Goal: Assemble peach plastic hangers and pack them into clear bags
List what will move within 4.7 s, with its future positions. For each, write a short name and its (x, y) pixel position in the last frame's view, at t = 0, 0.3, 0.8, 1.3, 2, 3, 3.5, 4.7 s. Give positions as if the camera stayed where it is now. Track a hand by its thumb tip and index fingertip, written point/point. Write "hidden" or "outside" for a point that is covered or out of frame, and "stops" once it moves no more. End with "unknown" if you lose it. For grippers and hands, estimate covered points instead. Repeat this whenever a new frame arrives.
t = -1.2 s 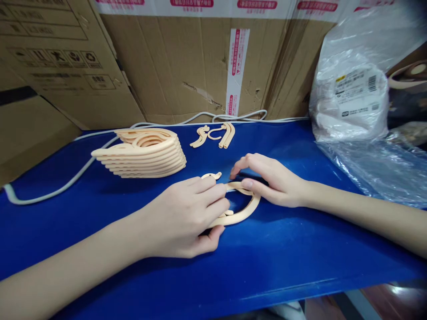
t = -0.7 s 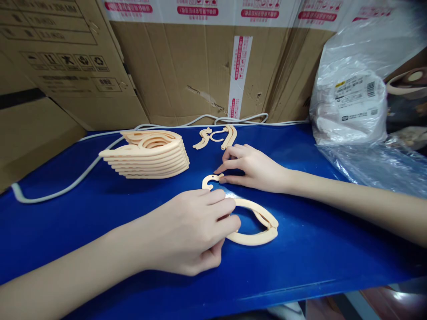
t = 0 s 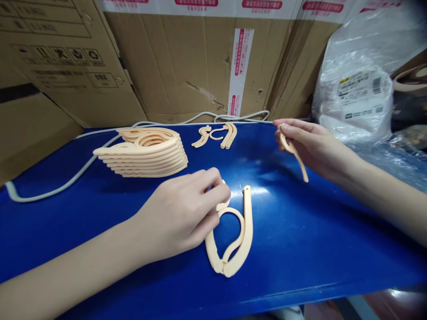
peach folding hanger: (230, 231) (229, 230) (212, 193) (209, 188) (207, 184) (216, 184) (218, 184) (218, 188)
short curved peach hanger link: (294, 153) (280, 167) (256, 175) (256, 179) (263, 182) (253, 180) (257, 185) (259, 195)
left hand: (216, 200)/(222, 206) (226, 213)/(217, 196) (208, 181)/(209, 182) (205, 177)/(209, 180) (200, 171)/(210, 171) (230, 198)/(227, 199) (231, 198)/(229, 199) (229, 202)/(231, 202)
right hand: (278, 128)/(273, 129) (264, 157)/(257, 163) (259, 181)/(243, 177) (258, 185)/(244, 182) (259, 186)/(247, 181) (255, 183)/(250, 187) (250, 193)/(250, 199) (253, 199)/(241, 187)

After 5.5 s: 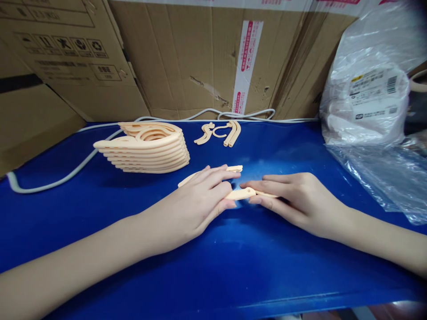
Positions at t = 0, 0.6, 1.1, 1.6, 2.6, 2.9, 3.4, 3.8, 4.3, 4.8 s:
peach folding hanger: (220, 187) (221, 186) (221, 186) (222, 188) (222, 191) (222, 191) (222, 192) (224, 205) (225, 201) (225, 201)
short curved peach hanger link: (266, 195) (267, 188) (264, 191) (266, 199) (266, 203) (266, 205) (268, 208) (290, 228) (275, 210) (255, 200)
left hand: (231, 201)/(238, 197) (235, 201)/(239, 196) (233, 202)/(232, 201) (234, 205)/(235, 203) (234, 208)/(229, 210) (234, 210)/(227, 214) (233, 210)/(227, 213) (223, 193)/(230, 181) (221, 185)/(225, 174) (220, 184)/(224, 169)
right hand: (255, 198)/(240, 192) (251, 197)/(269, 208) (251, 198)/(267, 208) (256, 201)/(266, 203) (253, 204)/(265, 204) (250, 207)/(266, 207) (251, 207)/(262, 206) (267, 261)/(268, 219) (255, 242)/(241, 192) (258, 249)/(245, 193)

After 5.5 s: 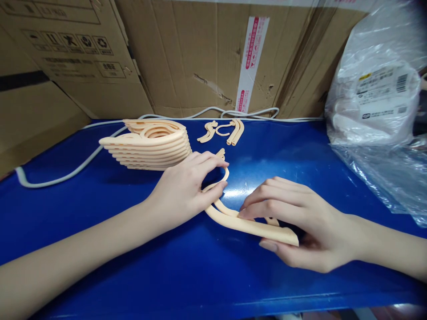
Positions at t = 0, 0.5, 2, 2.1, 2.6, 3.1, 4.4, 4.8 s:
peach folding hanger: (230, 201) (227, 191) (254, 203) (253, 203) (249, 206) (245, 203) (242, 186) (242, 188)
short curved peach hanger link: (252, 216) hidden (259, 182) (258, 182) (242, 186) (231, 188) hidden hidden
left hand: (225, 180)/(228, 169) (226, 186)/(228, 171) (224, 209)/(248, 186) (228, 211)/(248, 186) (234, 222)/(246, 179) (237, 222)/(246, 177) (232, 204)/(243, 162) (234, 209)/(244, 162)
right hand: (262, 247)/(246, 229) (261, 213)/(242, 207) (265, 178)/(258, 182) (265, 178)/(259, 181) (273, 195)/(251, 190) (258, 181)/(256, 179) (261, 189)/(276, 195) (263, 188)/(277, 195)

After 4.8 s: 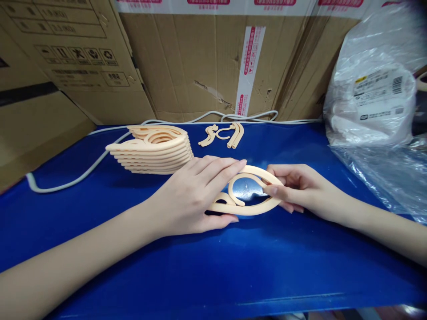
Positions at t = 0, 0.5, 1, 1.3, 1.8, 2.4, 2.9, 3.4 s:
peach folding hanger: (242, 190) (240, 189) (226, 151) (157, 113) (152, 127) (152, 131) stops
left hand: (234, 211)/(243, 165) (236, 216)/(240, 163) (217, 175)/(226, 123) (151, 128)/(159, 94) (147, 139)/(154, 110) (147, 140)/(152, 113) (149, 141)/(155, 115) (145, 141)/(154, 114)
right hand: (261, 190)/(275, 197) (258, 188)/(277, 197) (273, 169)/(262, 177) (258, 192)/(243, 172) (258, 188)/(242, 170) stops

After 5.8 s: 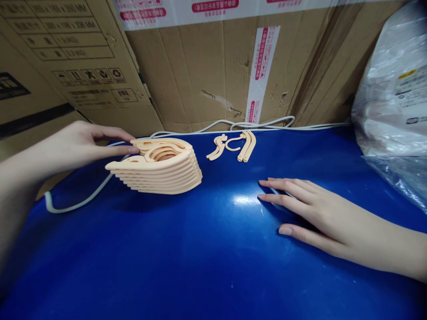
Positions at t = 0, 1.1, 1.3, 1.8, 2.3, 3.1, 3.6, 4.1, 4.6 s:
pair of long peach hanger arms: (248, 146) (248, 146) (248, 146) (248, 146) (248, 148) (260, 218) (260, 247) (258, 247) (257, 245)
peach hanger hook: (232, 143) (232, 143) (232, 143) (232, 143) (232, 143) (232, 143) (232, 143) (229, 146) (246, 156)
left hand: (141, 149)/(135, 148) (135, 140)/(144, 127) (215, 227)/(232, 205) (233, 259)/(245, 219) (231, 265)/(243, 224) (237, 254)/(236, 226) (234, 257)/(223, 249) (231, 254)/(219, 244) (229, 254)/(218, 244)
right hand: (280, 229)/(258, 199) (279, 232)/(258, 202) (279, 233)/(257, 204) (269, 176)/(264, 160) (244, 142)/(253, 132) (279, 234)/(278, 236) (247, 218)/(252, 209) (223, 137)/(214, 135) (243, 156)/(234, 158)

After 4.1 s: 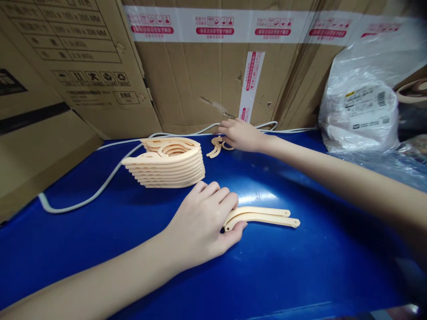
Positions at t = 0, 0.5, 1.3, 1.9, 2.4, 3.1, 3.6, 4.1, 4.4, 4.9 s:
peach hanger hook: (227, 145) (242, 153) (269, 188) (269, 188) (269, 188) (269, 188) (269, 188) (269, 188) (269, 188) hidden
short curved peach hanger link: (216, 151) (216, 151) (216, 151) (220, 152) (232, 176) (235, 188) stops
short curved peach hanger link: (214, 142) (214, 142) (214, 142) (220, 145) (235, 167) (234, 176) (229, 177) (239, 177) stops
left hand: (243, 218)/(232, 215) (241, 219)/(231, 215) (242, 218)/(233, 214) (242, 218)/(233, 213) (252, 223)/(233, 207) (226, 195)/(223, 194) (222, 194)/(222, 194) (224, 194)/(223, 193) (225, 195)/(222, 195) (230, 199)/(224, 197)
right hand: (225, 136)/(216, 135) (241, 151)/(234, 154) (234, 141)/(225, 138) (220, 143)/(216, 146) (235, 164)/(231, 164) (244, 177)/(237, 172) (241, 181)/(238, 179) (256, 180)/(254, 182) (254, 182)/(250, 182) (256, 187)/(246, 185)

